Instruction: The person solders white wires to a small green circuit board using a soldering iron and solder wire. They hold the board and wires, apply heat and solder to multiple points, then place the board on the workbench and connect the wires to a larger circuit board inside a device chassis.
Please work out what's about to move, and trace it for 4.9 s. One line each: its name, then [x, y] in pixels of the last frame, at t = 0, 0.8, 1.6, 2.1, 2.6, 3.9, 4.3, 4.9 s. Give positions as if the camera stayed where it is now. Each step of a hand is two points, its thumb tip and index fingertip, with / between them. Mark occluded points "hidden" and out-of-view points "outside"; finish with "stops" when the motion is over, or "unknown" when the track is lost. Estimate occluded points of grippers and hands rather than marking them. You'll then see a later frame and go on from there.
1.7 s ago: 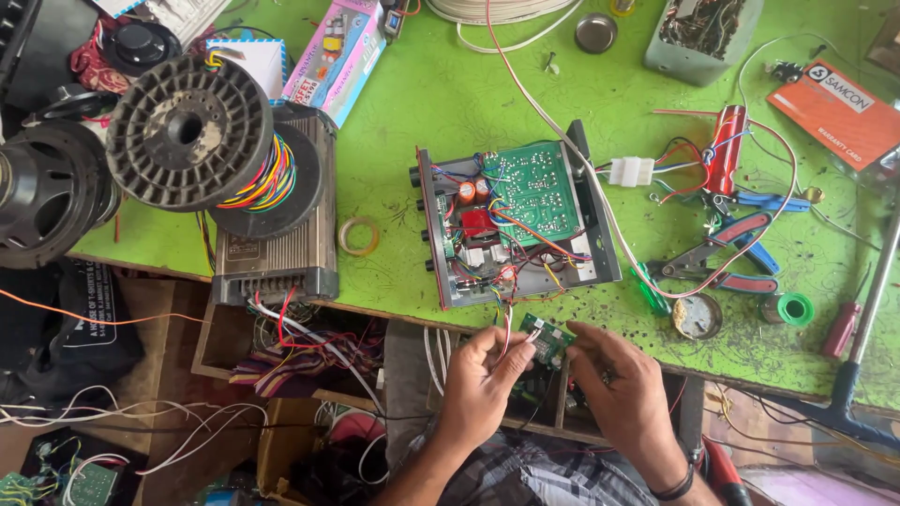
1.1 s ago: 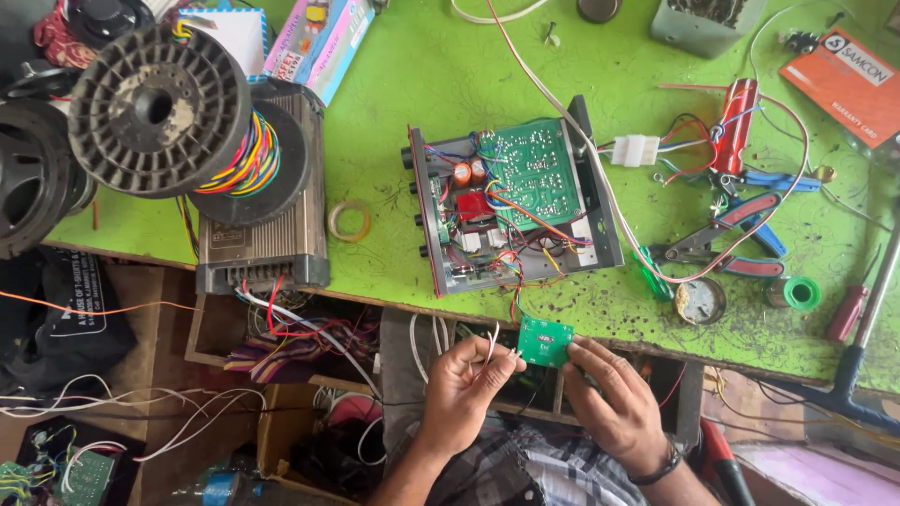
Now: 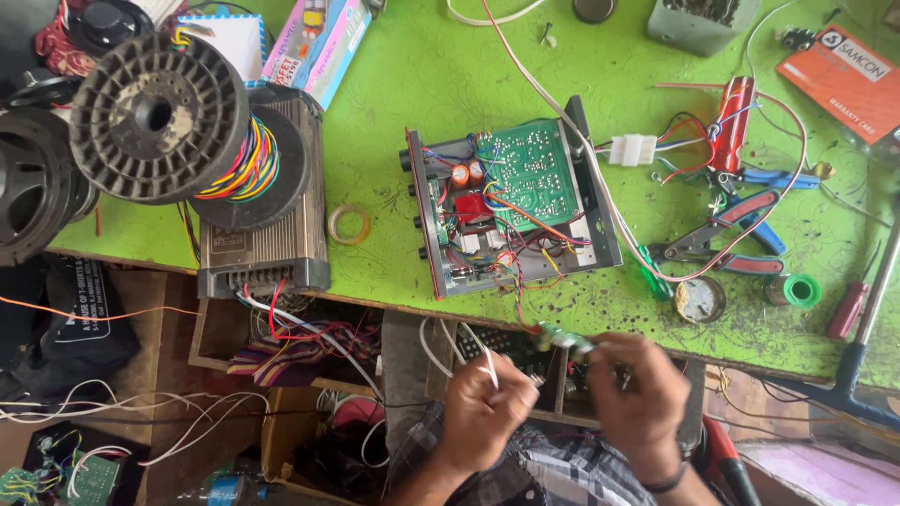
small green circuit board: [562, 339] [568, 329] [572, 336] [571, 334] [571, 329] [574, 322] [570, 314] [583, 315]
short white twin wire: [488, 363] [525, 335] [511, 327] [513, 330] [516, 330] [514, 322] [511, 321] [521, 322]
left hand: [530, 390]/[523, 398] [577, 341]/[566, 349] [563, 334]/[551, 341] [562, 335]/[548, 342] [563, 332]/[548, 338] [564, 327]/[550, 334] [562, 329]/[552, 330] [577, 328]/[568, 331]
right hand: [598, 354]/[605, 350] [600, 337]/[604, 330] [598, 355]/[607, 334] [620, 366]/[626, 347] [776, 404]/[784, 387] unknown

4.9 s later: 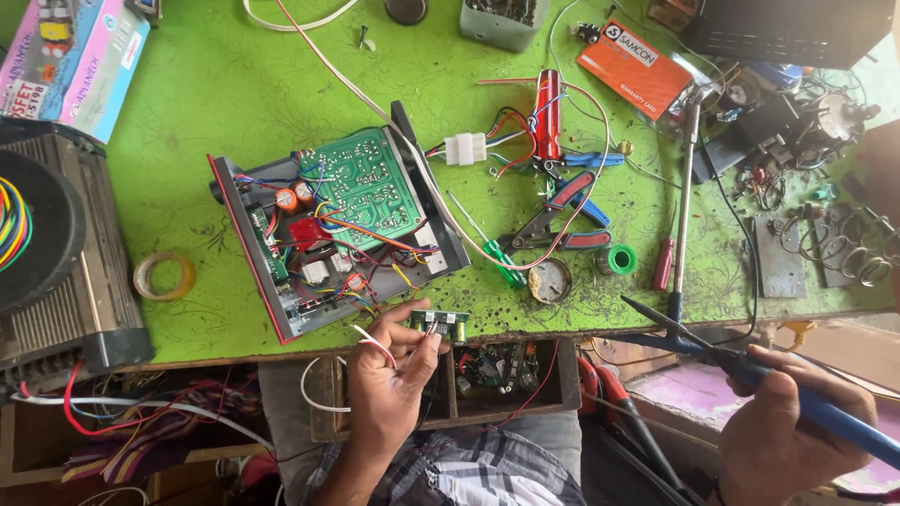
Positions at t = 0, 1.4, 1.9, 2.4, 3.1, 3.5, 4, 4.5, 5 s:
short white twin wire: [380, 347] [383, 341] [384, 340] [385, 340] [358, 366] [371, 378] [378, 371] stops
blue-handled soldering iron: [766, 379] [749, 369] [752, 365] [747, 359] [565, 324] [562, 327] stops
left hand: [434, 340]/[428, 344] [437, 337]/[433, 340] [439, 335]/[434, 341] [440, 334]/[434, 342] [417, 351]/[413, 350] [429, 371]/[427, 372] [432, 364]/[430, 367] [433, 364]/[431, 366] [429, 363]/[433, 376]
right hand: [782, 386]/[789, 386] [770, 379]/[773, 376] [773, 381]/[770, 376] [766, 375]/[771, 372] [599, 300]/[587, 309] [598, 304]/[584, 316] stops

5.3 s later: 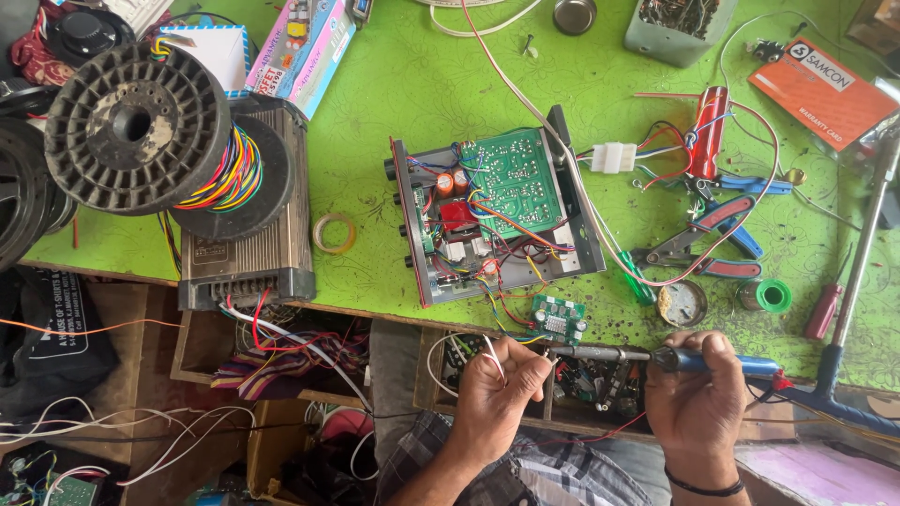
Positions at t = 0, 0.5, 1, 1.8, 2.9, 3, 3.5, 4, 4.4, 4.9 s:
short white twin wire: [495, 358] [497, 357] [498, 357] [510, 366] [514, 383] [515, 393] [582, 474] [579, 471] [586, 457] [598, 461]
blue-handled soldering iron: [672, 360] [672, 359] [672, 359] outside outside outside [710, 423] [707, 423] [720, 427] [692, 420]
left hand: [544, 363]/[542, 375] [547, 362]/[544, 374] [547, 366]/[544, 375] [531, 391]/[540, 385] [558, 397]/[555, 375] [569, 410]/[569, 388] [626, 504]/[635, 481] [618, 496]/[625, 475] [609, 487]/[616, 470] [617, 496]/[623, 469]
right hand: [720, 342]/[701, 352] [721, 342]/[702, 352] [719, 341]/[700, 352] outside outside outside [657, 501]/[655, 476] [650, 499]/[658, 473] [650, 503]/[661, 470] [643, 492]/[647, 466]

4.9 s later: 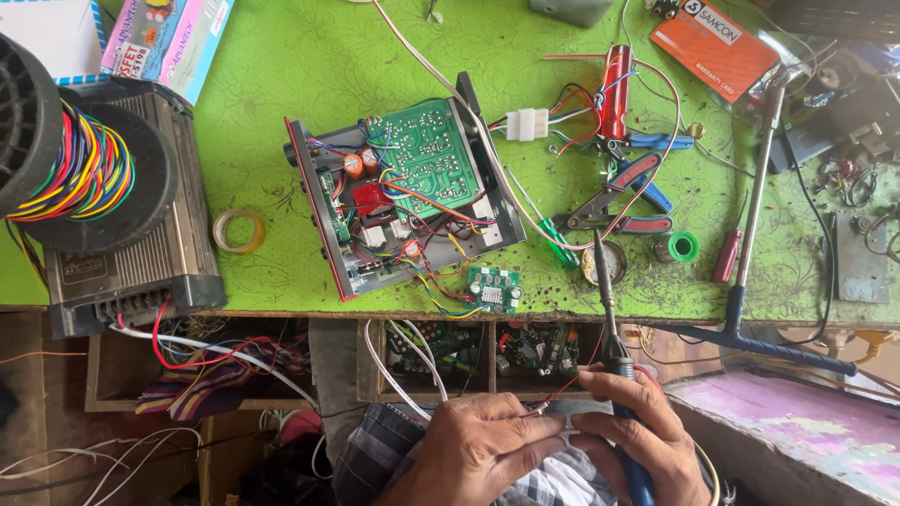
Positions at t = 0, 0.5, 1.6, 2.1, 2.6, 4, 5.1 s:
short white twin wire: [534, 424] [516, 412] [470, 377] [473, 385] [472, 388] [433, 357] [461, 354]
blue-handled soldering iron: [619, 371] [643, 358] [864, 409] [803, 375] [797, 369] [762, 354] [623, 326]
left hand: [554, 454]/[558, 428] [550, 439]/[553, 413] [505, 402]/[498, 380] [503, 405]/[494, 390] [507, 409]/[498, 391] [477, 369]/[473, 364] [500, 357]/[499, 358]
right hand: [580, 444]/[581, 420] [578, 431]/[589, 402] [827, 392]/[848, 370] [837, 381]/[833, 389] [833, 384]/[835, 388] [824, 363]/[794, 362] [669, 307]/[654, 307]

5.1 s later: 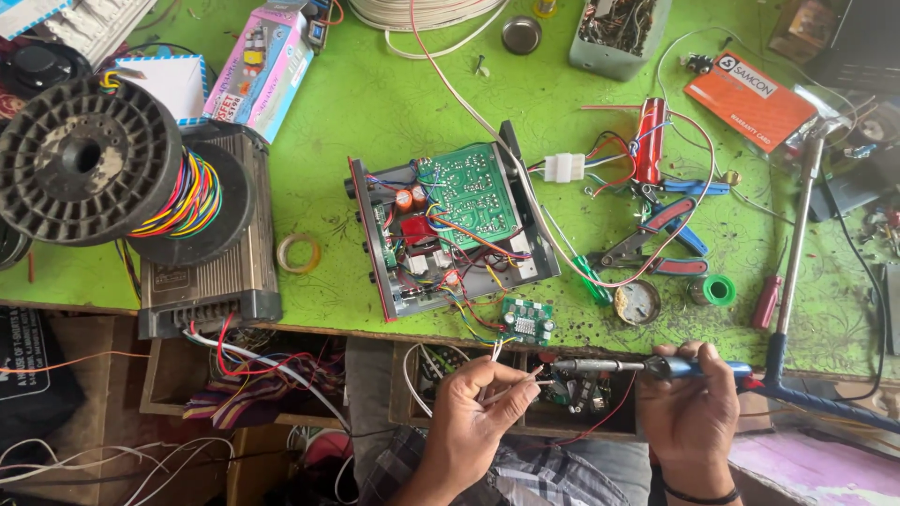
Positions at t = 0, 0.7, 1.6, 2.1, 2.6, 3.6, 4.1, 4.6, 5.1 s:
short white twin wire: [495, 382] [496, 385] [494, 385] [514, 409] [541, 446] [531, 438] [480, 375] [492, 364] [493, 366]
blue-handled soldering iron: [661, 368] [654, 368] [662, 368] [706, 410] [650, 404] [647, 398] [777, 419] [660, 367] [651, 370]
left hand: [533, 389]/[532, 390] [534, 387]/[530, 388] [530, 388]/[527, 388] [552, 431]/[548, 419] [572, 468]/[581, 438] [567, 459]/[568, 435] [515, 382]/[520, 379] [524, 369]/[524, 374] [526, 371]/[527, 373]
right hand: [710, 351]/[694, 350] [707, 351]/[690, 352] [721, 354]/[704, 362] [659, 476]/[678, 454] [587, 474]/[599, 452] [585, 470]/[601, 451] [824, 409]/[814, 407] [716, 358]/[691, 365] [711, 358]/[686, 365]

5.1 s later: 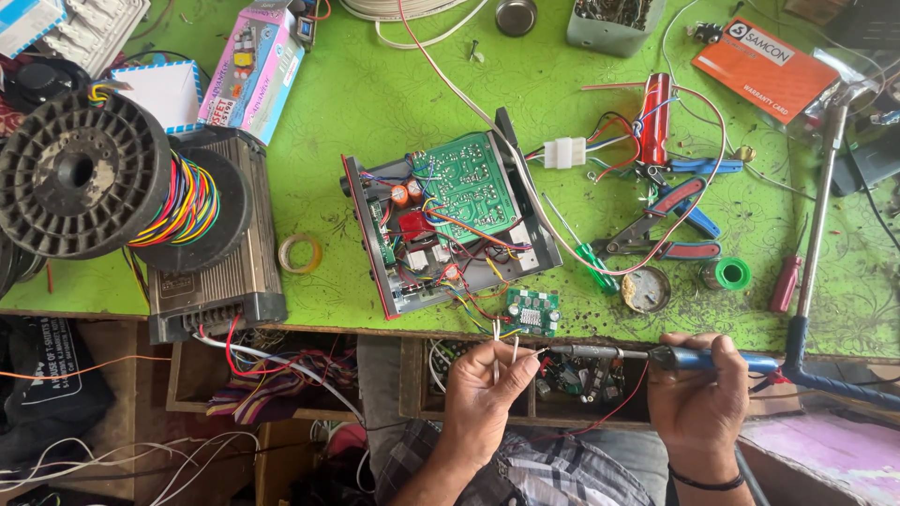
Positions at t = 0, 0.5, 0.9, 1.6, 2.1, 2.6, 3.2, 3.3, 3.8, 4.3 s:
small green circuit board: [533, 311] [533, 311] [533, 311] [533, 311] [533, 311] [532, 323] [532, 339] [532, 345] [531, 348] [538, 339]
short white twin wire: [499, 358] [501, 356] [501, 356] [488, 367] [490, 372] [468, 333] [465, 349] stops
blue-handled soldering iron: [665, 357] [664, 357] [664, 357] [805, 365] [750, 281] [640, 308] [628, 329] [624, 333] [622, 335] [642, 334]
left hand: [533, 363]/[534, 365] [534, 362]/[535, 366] [534, 363]/[535, 367] [524, 378]/[520, 359] [524, 365]/[508, 365] [504, 323]/[502, 320] [495, 350]/[497, 344] [491, 352]/[492, 345] [491, 354]/[492, 347] [498, 352]/[500, 347]
right hand: [728, 342]/[702, 351] [728, 342]/[702, 350] [727, 343]/[701, 351] [722, 379]/[756, 354] [618, 327]/[669, 280] [554, 348]/[556, 332] [553, 364]/[556, 349] stops

